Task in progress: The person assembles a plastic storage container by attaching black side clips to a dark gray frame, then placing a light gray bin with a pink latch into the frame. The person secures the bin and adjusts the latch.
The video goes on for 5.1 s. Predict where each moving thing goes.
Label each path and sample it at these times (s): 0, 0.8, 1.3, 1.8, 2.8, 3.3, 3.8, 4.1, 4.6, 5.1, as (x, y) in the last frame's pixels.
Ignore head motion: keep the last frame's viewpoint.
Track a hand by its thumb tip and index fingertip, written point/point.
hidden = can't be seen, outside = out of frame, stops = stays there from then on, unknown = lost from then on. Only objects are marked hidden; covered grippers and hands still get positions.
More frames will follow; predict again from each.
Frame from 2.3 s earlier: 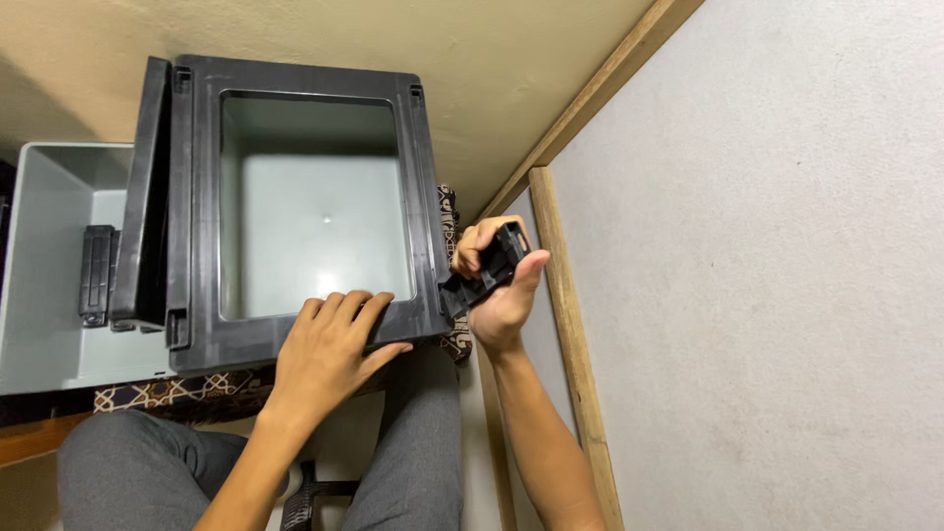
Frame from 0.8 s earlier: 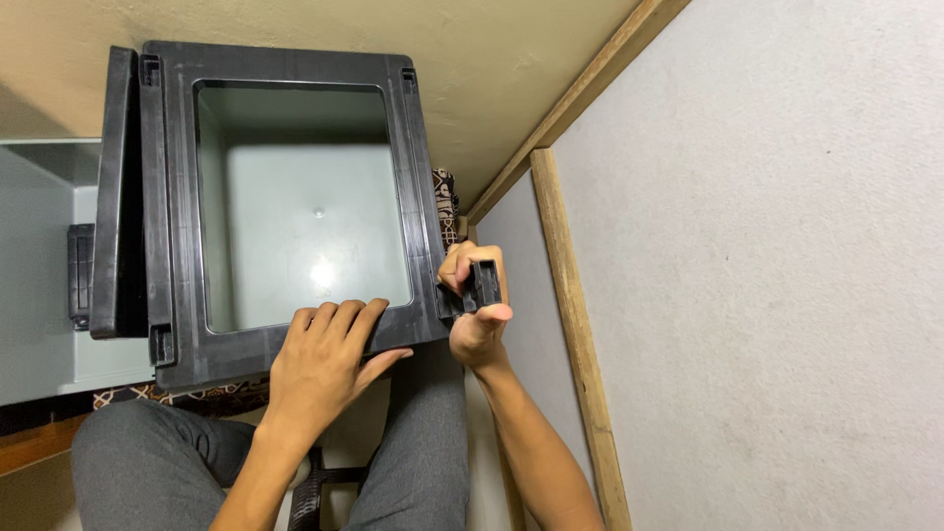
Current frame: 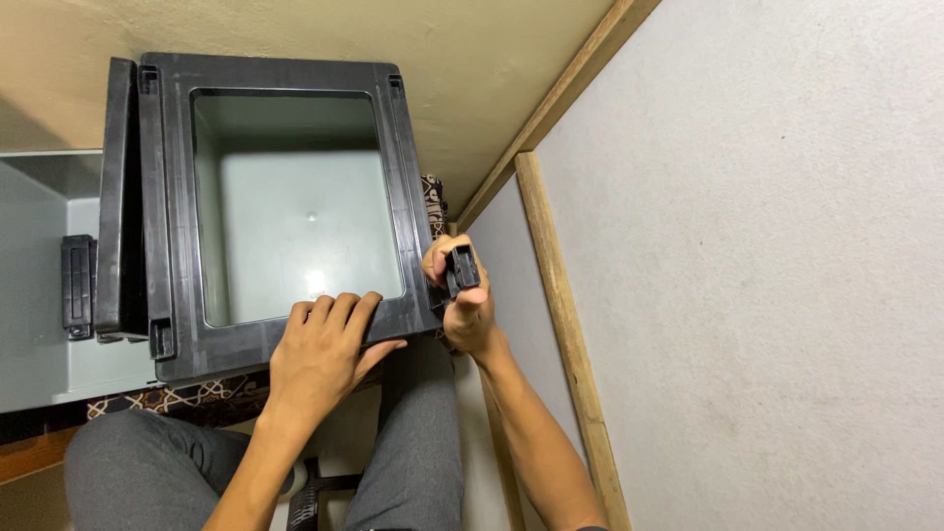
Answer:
black plastic support post: hidden (141, 298) (141, 298) (141, 298) (147, 294) (66, 313) (111, 388) (168, 394) (187, 393) (183, 403)
left hand: (401, 345)/(369, 296) (369, 365)/(348, 330) (161, 418)/(145, 406) (87, 377)/(97, 364) (146, 335)/(152, 328) (91, 372)/(89, 363) (91, 435)/(88, 394) (147, 448)/(137, 404) (158, 446)/(123, 389) (103, 415)/(129, 348)
right hand: (479, 302)/(441, 272) (440, 316)/(453, 286) (230, 444)/(223, 426) (99, 380)/(106, 360) (150, 335)/(164, 317) (102, 360)/(115, 345) (161, 451)/(164, 423) (200, 463)/(192, 435) (223, 469)/(222, 439) (202, 499)/(222, 477)

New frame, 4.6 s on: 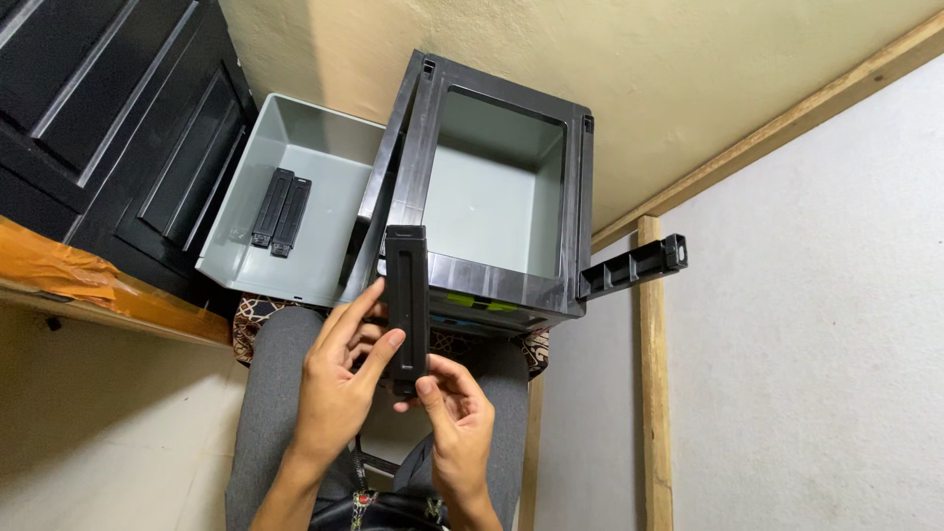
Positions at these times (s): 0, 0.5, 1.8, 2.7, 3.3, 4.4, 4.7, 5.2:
black plastic support post: (407, 310) (413, 314) (359, 179) (387, 197) (392, 193) (395, 217) (398, 212) (389, 219)
left hand: (398, 338)/(382, 285) (407, 291)/(411, 254) (303, 147)/(372, 164) (366, 182)/(399, 180) (375, 198)/(402, 187) (382, 232)/(407, 210) (396, 234)/(402, 200) (354, 306)/(358, 277)
right hand: (421, 380)/(418, 358) (394, 399)/(418, 387) (439, 254)/(448, 253) (429, 249)/(432, 254) (428, 250)/(429, 254) (429, 252)/(431, 254) (426, 258)/(431, 254) (381, 326)/(380, 307)

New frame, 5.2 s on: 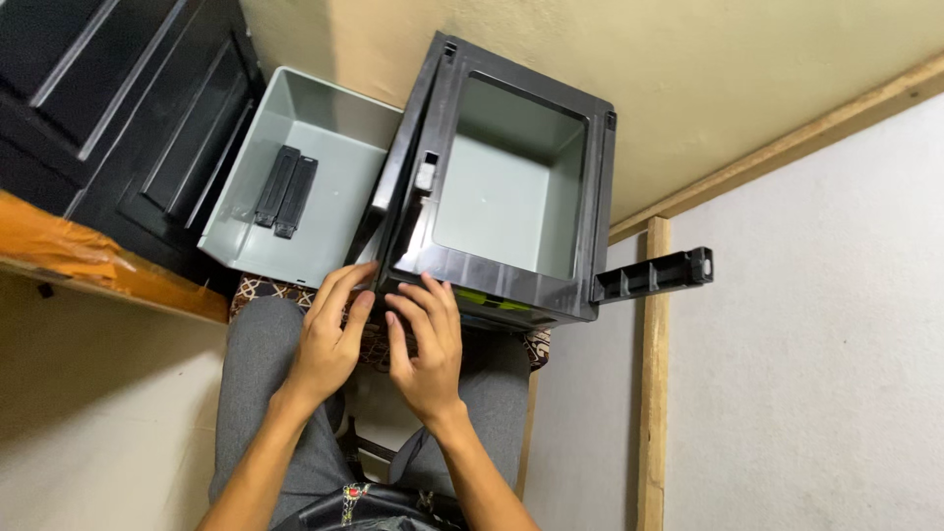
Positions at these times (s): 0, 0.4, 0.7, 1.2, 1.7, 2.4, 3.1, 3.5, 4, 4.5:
black plastic support post: (295, 196) (295, 196) (295, 196) (295, 196) (296, 207) (318, 272) (448, 344) (473, 340) (522, 320) (551, 283)
left hand: (366, 294)/(371, 264) (291, 283)/(296, 270) (265, 257)/(273, 249) (277, 239)/(273, 230) (287, 235)/(290, 234) (305, 330)/(303, 301) (432, 396)/(435, 356) (458, 390)/(461, 354) (508, 361)/(505, 313) (548, 332)/(539, 297)
right hand: (393, 316)/(393, 297) (311, 318)/(309, 299) (290, 276)/(289, 262) (288, 240)/(294, 228) (291, 247)/(302, 226) (331, 327)/(327, 302) (459, 415)/(456, 377) (482, 411)/(479, 377) (522, 390)/(529, 361) (541, 362)/(563, 336)

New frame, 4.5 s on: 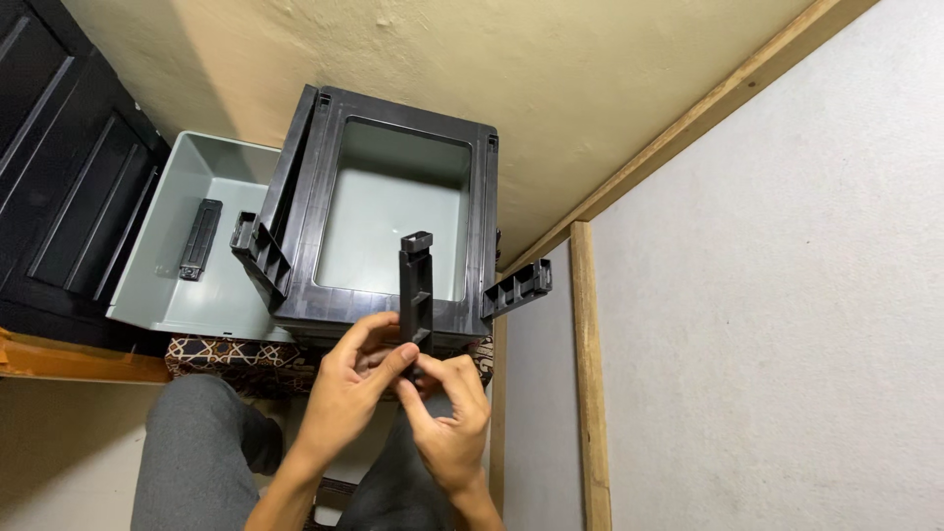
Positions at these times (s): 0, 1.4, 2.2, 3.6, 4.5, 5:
black plastic support post: (416, 302) (507, 206) (525, 94) (518, 99) (513, 106) (518, 109)
left hand: (407, 352)/(405, 318) (474, 221)/(493, 214) (481, 131)/(485, 113) (498, 139)/(494, 115) (494, 144)/(490, 119) (491, 143)/(481, 106)
right hand: (399, 382)/(415, 355) (522, 199)/(526, 141) (515, 101)/(541, 62) (506, 109)/(536, 66) (498, 113)/(522, 77) (523, 135)/(539, 114)

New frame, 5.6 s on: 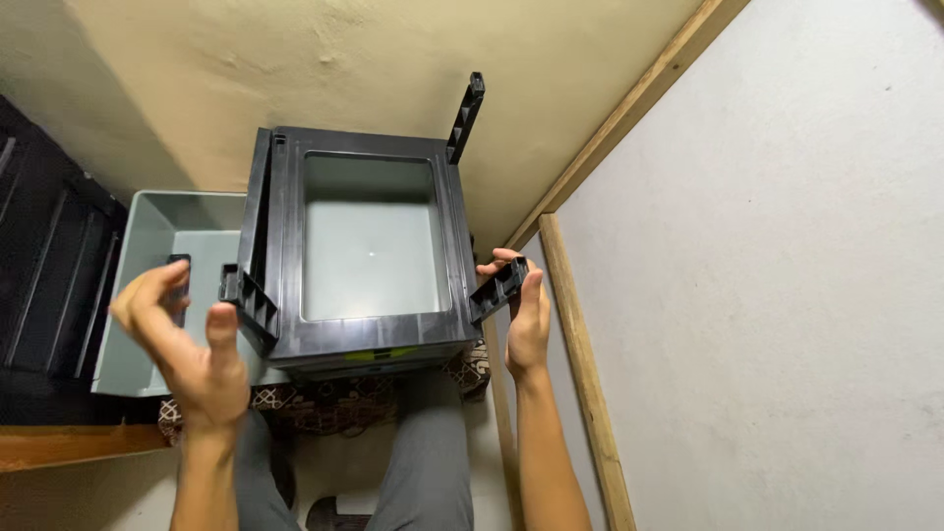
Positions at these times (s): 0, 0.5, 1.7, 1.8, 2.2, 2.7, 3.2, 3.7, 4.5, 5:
left hand: (218, 315)/(178, 273) (278, 301)/(270, 283) (134, 221)/(251, 222) (162, 177)/(254, 193) (248, 142)/(283, 164) (238, 146)/(277, 171) (136, 258)/(238, 252) (216, 296)/(265, 286) (261, 368)/(240, 311) (235, 422)/(227, 396)
right hand: (543, 272)/(496, 255) (521, 276)/(492, 284) (533, 201)/(490, 217) (501, 188)/(483, 189) (454, 154)/(463, 151) (450, 154)/(464, 154) (519, 214)/(488, 216) (522, 255)/(500, 283) (477, 331)/(516, 304) (345, 411)/(346, 391)

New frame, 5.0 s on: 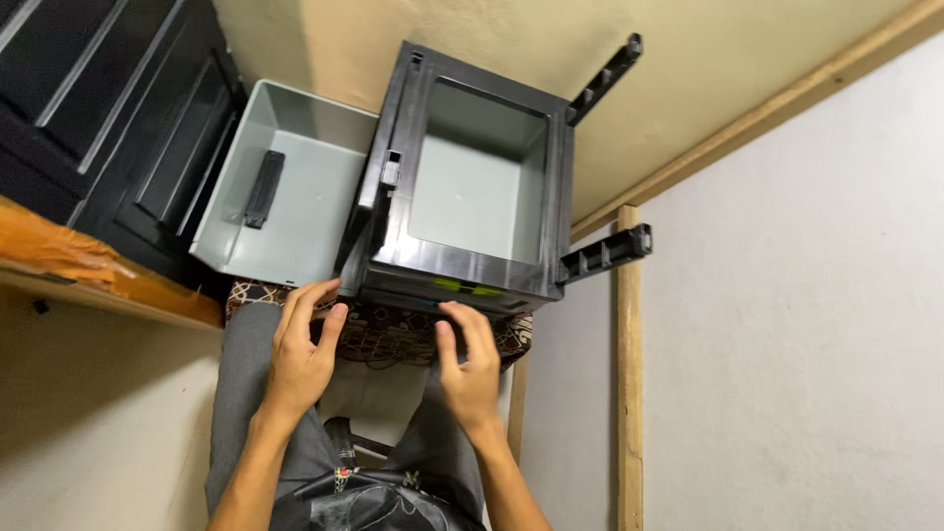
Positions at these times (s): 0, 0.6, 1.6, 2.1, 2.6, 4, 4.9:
black plastic support post: (264, 189) (264, 189) (264, 189) (241, 218) (307, 290) (434, 315) (469, 218)
left hand: (341, 307)/(334, 283) (247, 268)/(247, 257) (257, 225)/(234, 214) (256, 253)/(224, 232) (290, 322)/(276, 292) (429, 355)/(424, 319) (468, 246)/(460, 208)
right hand: (442, 324)/(444, 308) (264, 286)/(265, 269) (278, 214)/(272, 224) (257, 236)/(264, 225) (320, 328)/(324, 290) (411, 397)/(431, 348) (454, 279)/(480, 229)

